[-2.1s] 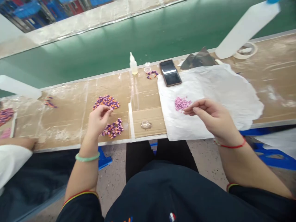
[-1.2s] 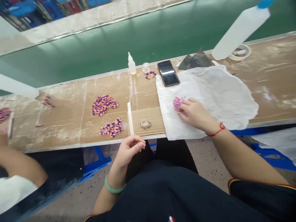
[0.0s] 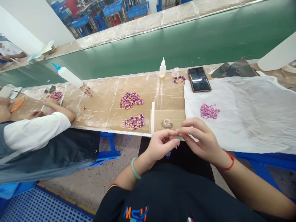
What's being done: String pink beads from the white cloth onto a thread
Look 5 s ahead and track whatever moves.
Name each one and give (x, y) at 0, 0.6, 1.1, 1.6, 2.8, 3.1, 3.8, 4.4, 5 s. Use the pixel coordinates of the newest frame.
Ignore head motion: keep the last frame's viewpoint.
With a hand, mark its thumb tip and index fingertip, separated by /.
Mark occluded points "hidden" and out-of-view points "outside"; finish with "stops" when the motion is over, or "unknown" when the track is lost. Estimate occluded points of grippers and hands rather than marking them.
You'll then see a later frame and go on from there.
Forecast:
small purple and orange piece: (177, 145) (174, 141) (172, 139) (173, 136) (169, 138) (170, 140) (157, 136) (156, 135) (162, 134)
left hand: (183, 141)/(181, 137) (179, 136)/(175, 138) (173, 133)/(169, 138) (173, 135)/(171, 140) (169, 136)/(166, 141) (169, 137)/(168, 143) (160, 136)/(156, 136) (160, 137)/(156, 135) (163, 136)/(160, 134)
right hand: (182, 132)/(179, 135) (178, 134)/(177, 138) (175, 133)/(173, 136) (178, 135)/(179, 140) (174, 133)/(174, 137) (175, 138)/(176, 141) (173, 121)/(176, 125) (171, 121)/(175, 123) (166, 134)/(170, 137)

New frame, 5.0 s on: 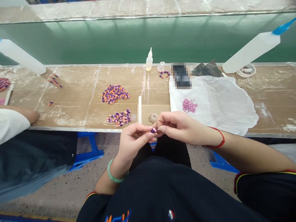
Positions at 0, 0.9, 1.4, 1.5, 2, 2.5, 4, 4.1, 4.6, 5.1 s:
small purple and orange piece: (154, 131) (157, 133) (157, 132) (156, 131) (123, 116) hidden hidden hidden hidden hidden
small purple and orange piece: hidden hidden hidden hidden hidden hidden (156, 131) (159, 131) (173, 129) (171, 129)
left hand: (156, 133)/(151, 131) (160, 136)/(154, 134) (159, 135)/(154, 134) (159, 134)/(154, 131) (121, 117)/(121, 116) (108, 103)/(111, 104) (158, 130)/(156, 132) (162, 127)/(159, 133) (177, 126)/(173, 132) (174, 127)/(170, 131)
right hand: (158, 130)/(162, 133) (163, 132)/(167, 138) (163, 132)/(165, 138) (161, 130)/(162, 135) (187, 109)/(184, 113) (196, 107)/(194, 109) (189, 112)/(187, 116) (188, 114)/(188, 118) (179, 123)/(177, 130) (179, 126)/(181, 130)

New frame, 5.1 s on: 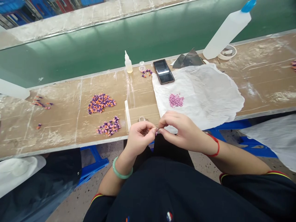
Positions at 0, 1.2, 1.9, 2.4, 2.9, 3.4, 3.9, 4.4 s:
small purple and orange piece: (156, 132) (156, 134) (148, 136) (144, 136) (140, 137) (136, 137) (134, 138) (133, 136)
left hand: (158, 129)/(156, 135) (154, 131)/(153, 138) (149, 135)/(148, 139) unknown
right hand: (162, 128)/(164, 133) (160, 131)/(163, 135) (154, 136)/(156, 133) unknown

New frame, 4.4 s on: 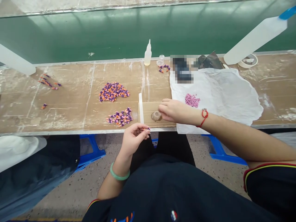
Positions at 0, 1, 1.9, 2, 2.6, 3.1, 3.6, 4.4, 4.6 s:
small purple and orange piece: (148, 129) (164, 130) (167, 136) (167, 136) (167, 137) (170, 139) (128, 114) hidden hidden
small purple and orange piece: hidden hidden hidden hidden hidden hidden hidden (117, 97) (131, 99)
left hand: (152, 131)/(148, 130) (165, 136)/(160, 132) (167, 142)/(164, 138) (167, 142)/(163, 139) (168, 143)/(163, 139) (161, 138)/(172, 142) (127, 114)/(127, 114) (117, 99)/(115, 99) (132, 103)/(126, 101)
right hand: (161, 113)/(164, 115) (167, 131)/(176, 132) (172, 134)/(180, 141) (172, 134)/(181, 141) (171, 135)/(182, 144) (192, 127)/(189, 130) (203, 109)/(197, 111) (211, 109)/(204, 111) (213, 109)/(207, 111)

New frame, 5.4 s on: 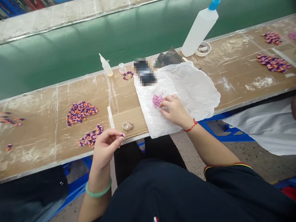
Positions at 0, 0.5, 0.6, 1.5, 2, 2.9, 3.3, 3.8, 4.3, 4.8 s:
small purple and orange piece: (123, 136) (129, 139) (129, 142) (143, 146) (131, 150) (132, 145) (132, 145) (129, 145) (118, 143) (114, 144)
left hand: (123, 137)/(119, 136) (131, 141)/(128, 142) (131, 139)/(130, 142) (144, 142)/(145, 136) (129, 151)/(135, 144) (130, 142)/(131, 147) (132, 143)/(131, 147) (130, 142)/(128, 144) (121, 145)/(119, 143) (117, 145)/(115, 144)
right hand: (161, 109)/(159, 110) (158, 108)/(158, 111) (157, 110)/(157, 113) (148, 130)/(140, 139) (133, 144)/(136, 146) (135, 141)/(136, 147) (137, 141)/(138, 146) (134, 140)/(137, 145) (132, 124)/(134, 126) (129, 125)/(131, 127)

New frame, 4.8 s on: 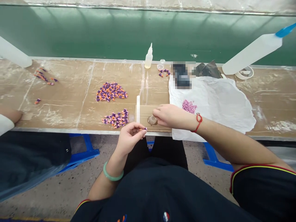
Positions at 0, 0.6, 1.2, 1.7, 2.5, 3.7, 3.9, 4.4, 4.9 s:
small purple and orange piece: (146, 129) (153, 131) (158, 137) (156, 133) hidden hidden hidden hidden hidden
small purple and orange piece: hidden hidden hidden hidden hidden (134, 113) (142, 124) (147, 130) (146, 130)
left hand: (150, 131)/(144, 130) (156, 135)/(150, 133) (161, 141)/(157, 139) (159, 137)/(152, 134) (109, 103)/(109, 103) (138, 112)/(130, 112) (143, 120)/(138, 121) (147, 127)/(146, 128) (147, 128)/(145, 129)
right hand: (157, 118)/(161, 120) (158, 131)/(162, 136) (165, 137)/(168, 143) (163, 132)/(162, 135) (189, 115)/(186, 117) (193, 115)/(190, 117) (186, 113)/(186, 115) (185, 113)/(183, 114) (187, 113)/(182, 114)

